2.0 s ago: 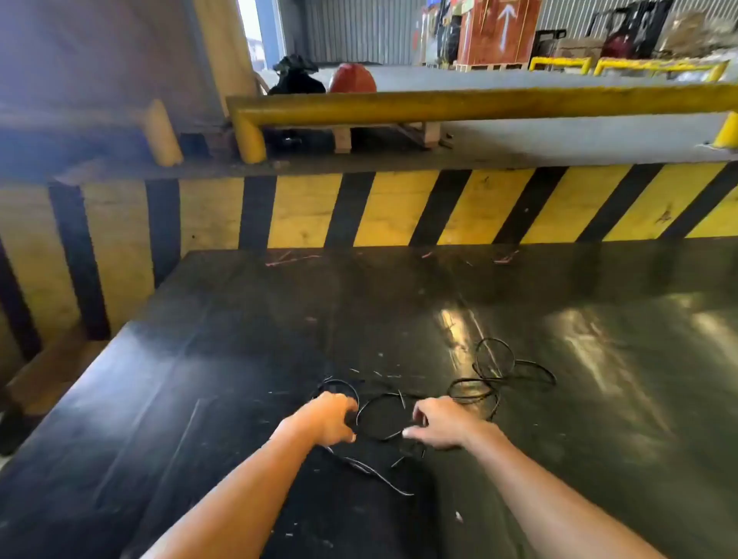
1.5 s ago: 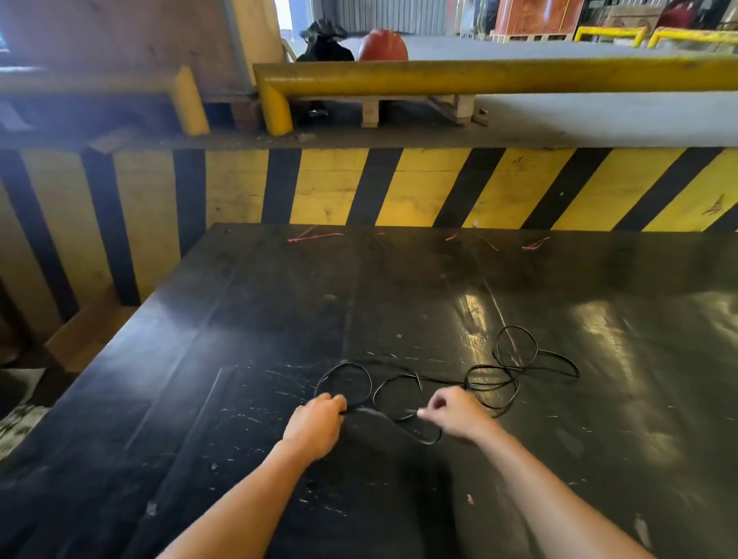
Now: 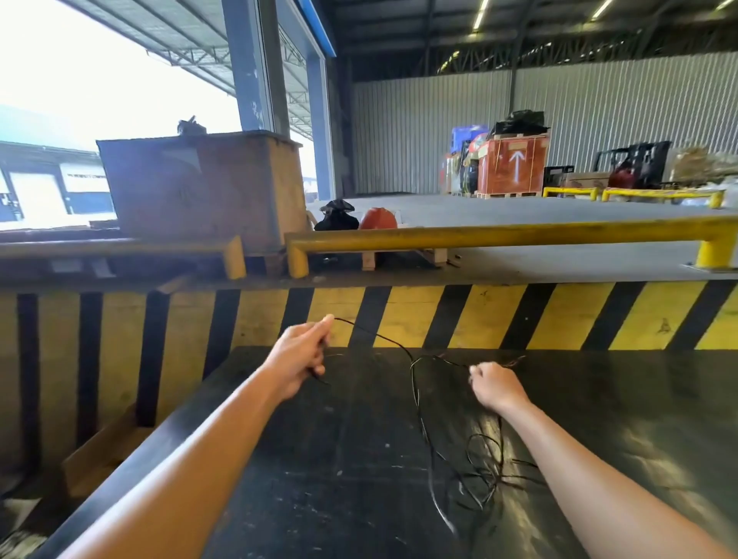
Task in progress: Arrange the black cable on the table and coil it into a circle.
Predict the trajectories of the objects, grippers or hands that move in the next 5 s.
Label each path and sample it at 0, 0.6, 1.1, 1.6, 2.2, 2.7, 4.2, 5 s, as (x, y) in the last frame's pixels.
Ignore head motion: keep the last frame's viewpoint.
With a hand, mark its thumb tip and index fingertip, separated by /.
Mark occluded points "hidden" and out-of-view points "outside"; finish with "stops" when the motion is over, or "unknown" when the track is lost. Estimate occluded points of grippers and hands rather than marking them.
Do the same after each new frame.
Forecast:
black cable: (444, 432) (476, 461) (376, 335) (388, 336) (353, 345) (363, 321) (352, 372) (370, 377)
left hand: (333, 315)/(327, 341) (291, 240)/(310, 259) (319, 175)/(315, 160) (374, 348)/(390, 373) (285, 253)/(291, 255) (368, 265)/(411, 274) (370, 337)/(388, 374) (391, 351)/(385, 388)
right hand: (473, 364)/(471, 379) (487, 401)/(494, 393) (361, 334)/(360, 359) (428, 294)/(443, 311) (406, 364)/(423, 381) (405, 310)/(404, 326) (448, 287)/(456, 300) (448, 310)/(456, 324)

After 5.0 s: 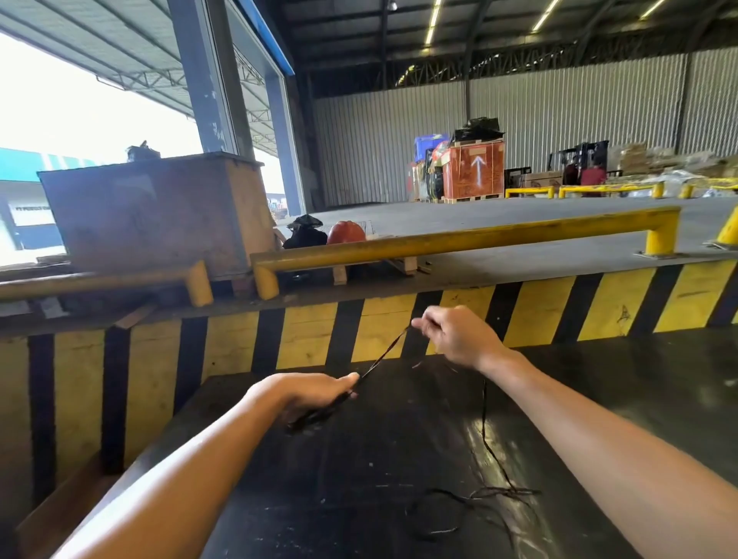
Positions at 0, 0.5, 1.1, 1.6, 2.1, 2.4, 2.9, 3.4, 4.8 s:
black cable: (340, 399) (325, 302) (366, 296) (315, 375) (316, 268) (323, 366) (339, 283) (356, 402) (361, 381)
left hand: (359, 370)/(357, 408) (327, 250)/(349, 257) (353, 235)/(404, 241) (351, 332)/(351, 358) (283, 224)/(326, 222) (342, 330)/(336, 374) (312, 245)/(343, 239) (364, 343)/(406, 372) (372, 333)/(351, 366)
right hand: (413, 322)/(423, 335) (366, 419)/(378, 441) (378, 345)/(378, 370) (385, 330)/(393, 334) (369, 373)/(385, 391) (422, 313)/(429, 330) (369, 397)/(383, 416) (409, 298)/(412, 315) (389, 347)/(365, 352)

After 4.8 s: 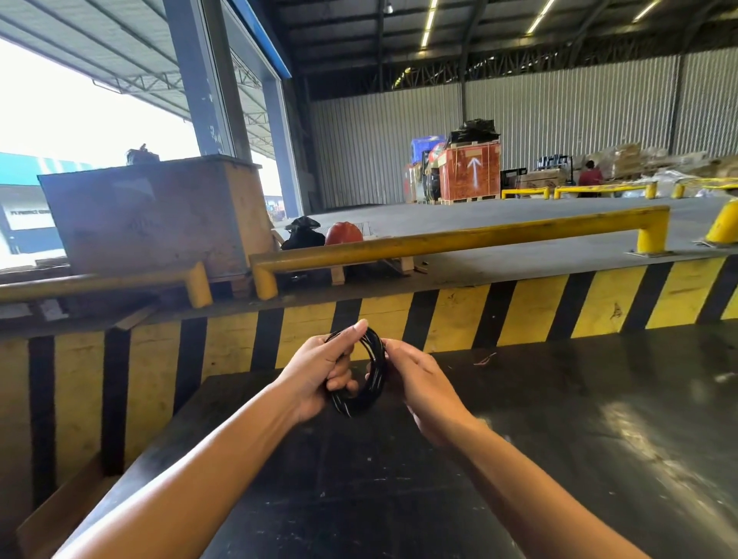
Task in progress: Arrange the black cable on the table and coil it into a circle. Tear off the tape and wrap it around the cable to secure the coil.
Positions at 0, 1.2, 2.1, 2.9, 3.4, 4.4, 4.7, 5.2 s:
black cable: (357, 371) (387, 462) outside (413, 471) (417, 456) (440, 456) (442, 451) (446, 432)
black tape strip with pale tab: hidden hidden outside (441, 404) (446, 395) (492, 359) (499, 355) (466, 375)
left hand: (368, 326)/(348, 357) (405, 398)/(403, 410) (373, 556)/outside (448, 416)/(449, 423) (451, 404)/(456, 414) (471, 396)/(473, 407) (465, 388)/(470, 394) (447, 368)/(453, 341)
right hand: (384, 339)/(361, 344) (389, 449)/(393, 461) outside (448, 411)/(443, 401) (455, 412)/(444, 394) (508, 350)/(498, 354) (488, 362)/(487, 353) (456, 393)/(454, 386)

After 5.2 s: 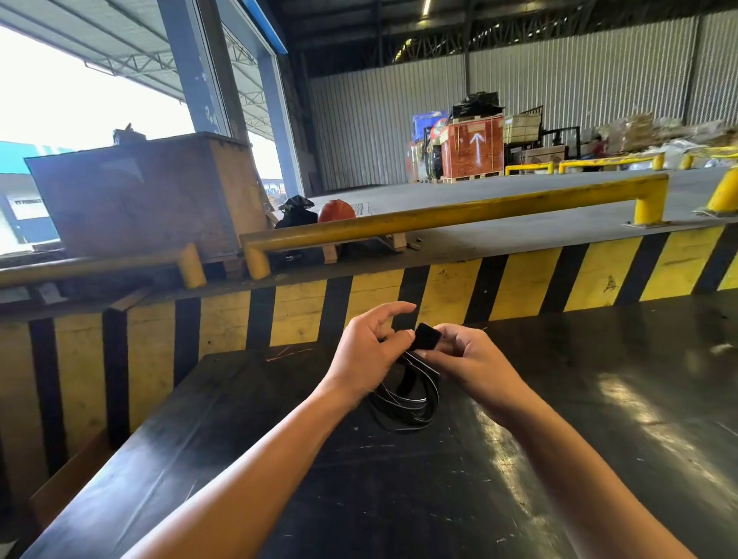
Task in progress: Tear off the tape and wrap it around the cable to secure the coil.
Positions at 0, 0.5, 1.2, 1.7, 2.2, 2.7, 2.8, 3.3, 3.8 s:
black cable: (405, 392) (412, 377) (419, 379) (421, 376) (424, 392) (433, 398) (433, 405) (376, 481) (384, 526)
black tape strip with pale tab: (426, 337) (421, 335) (423, 338) (427, 328) (436, 346) hidden hidden hidden (404, 515)
black tape strip with pale tab: hidden hidden hidden hidden hidden hidden hidden outside (449, 513)
left hand: (408, 330)/(414, 304) (424, 311)/(425, 319) (421, 316)/(422, 347) (425, 313)/(426, 341) (426, 328)/(420, 360) (430, 403)/(430, 378) (426, 414)/(426, 388) (388, 453)/(382, 429) (407, 487)/(410, 485)
right hand: (414, 354)/(412, 347) (413, 362)/(403, 327) (407, 368)/(423, 307) (424, 344)/(421, 336) (434, 355)/(439, 352) (453, 360)/(453, 356) (455, 371)/(454, 370) outside (452, 520)/(460, 519)

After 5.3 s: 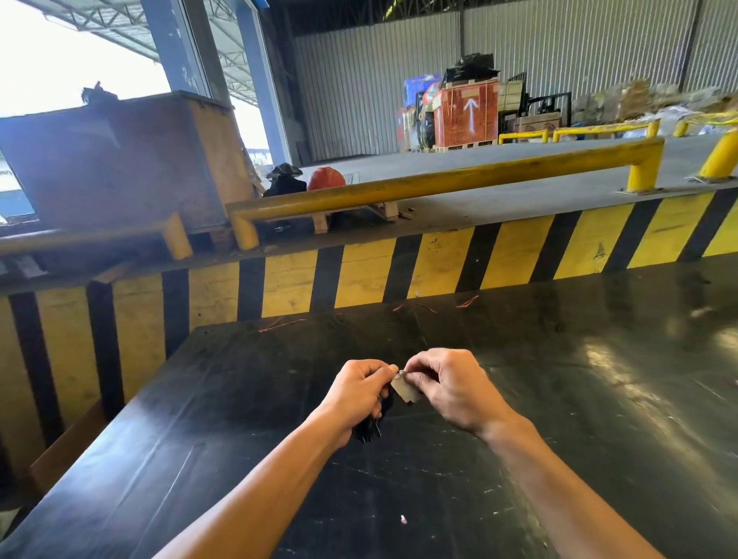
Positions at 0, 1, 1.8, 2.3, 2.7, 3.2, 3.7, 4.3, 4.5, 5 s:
black cable: (371, 417) (378, 393) (396, 340) (402, 347) (411, 353) (427, 364) (431, 368) (419, 386) (417, 375) (410, 438)
black tape strip with pale tab: hidden hidden (418, 370) (424, 378) (433, 388) (439, 402) (432, 403) (414, 425) (403, 408) hidden
black tape strip with pale tab: (405, 388) (426, 347) (460, 302) (418, 351) (417, 352) (430, 348) (449, 341) (442, 359) (444, 354) (439, 438)
left hand: (394, 365)/(395, 391) (410, 347)/(411, 355) (388, 343)/(390, 331) (402, 349)/(397, 336) (413, 359)/(404, 328) (421, 368)/(418, 324) (427, 379)/(423, 318) (412, 389)/(421, 323) (411, 392)/(408, 358) (394, 451)/(394, 436)
right hand: (406, 373)/(400, 374) (416, 372)/(418, 360) (453, 312)/(449, 311) (414, 354)/(405, 345) (416, 347)/(406, 342) (434, 346)/(436, 339) (448, 335)/(447, 331) (434, 345)/(432, 331) (446, 341)/(445, 329) (424, 443)/(434, 429)

